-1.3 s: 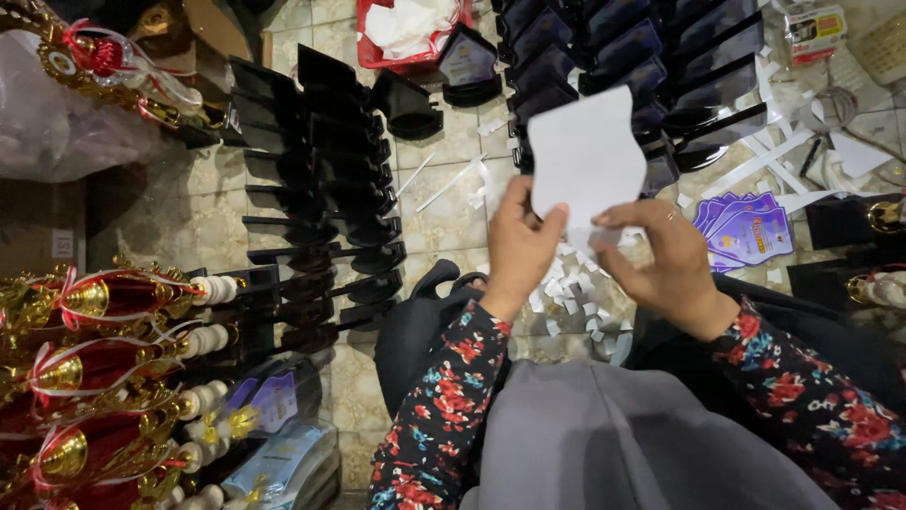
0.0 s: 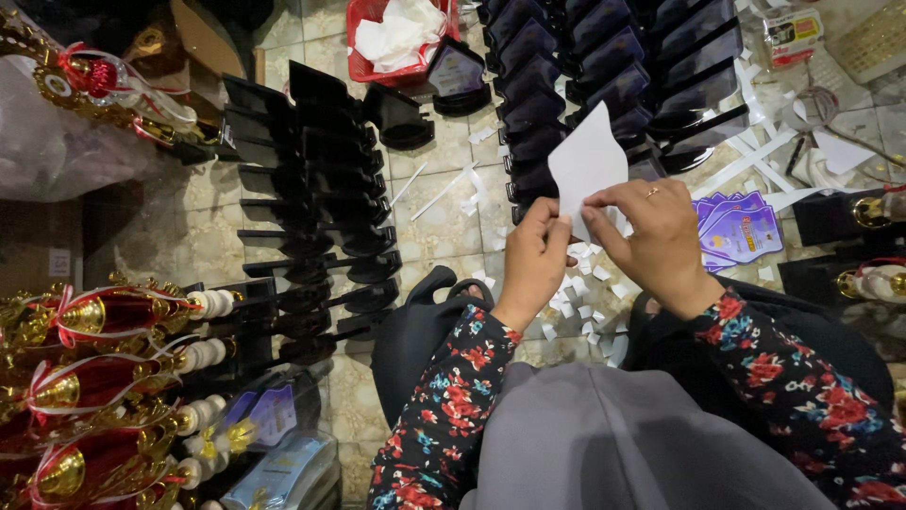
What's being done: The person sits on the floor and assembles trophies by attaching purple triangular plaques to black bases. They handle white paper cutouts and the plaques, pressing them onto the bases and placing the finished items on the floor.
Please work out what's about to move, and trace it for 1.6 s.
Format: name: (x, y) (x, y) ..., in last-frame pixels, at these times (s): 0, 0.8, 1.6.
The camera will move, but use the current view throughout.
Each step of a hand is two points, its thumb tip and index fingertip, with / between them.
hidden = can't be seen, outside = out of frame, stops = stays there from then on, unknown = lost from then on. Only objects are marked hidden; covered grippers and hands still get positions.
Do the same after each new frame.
purple plaque sticker with white backing: (587, 167) (595, 160) (616, 159)
right hand: (584, 208)/(591, 203) (586, 208)/(591, 206) (587, 217)/(611, 190)

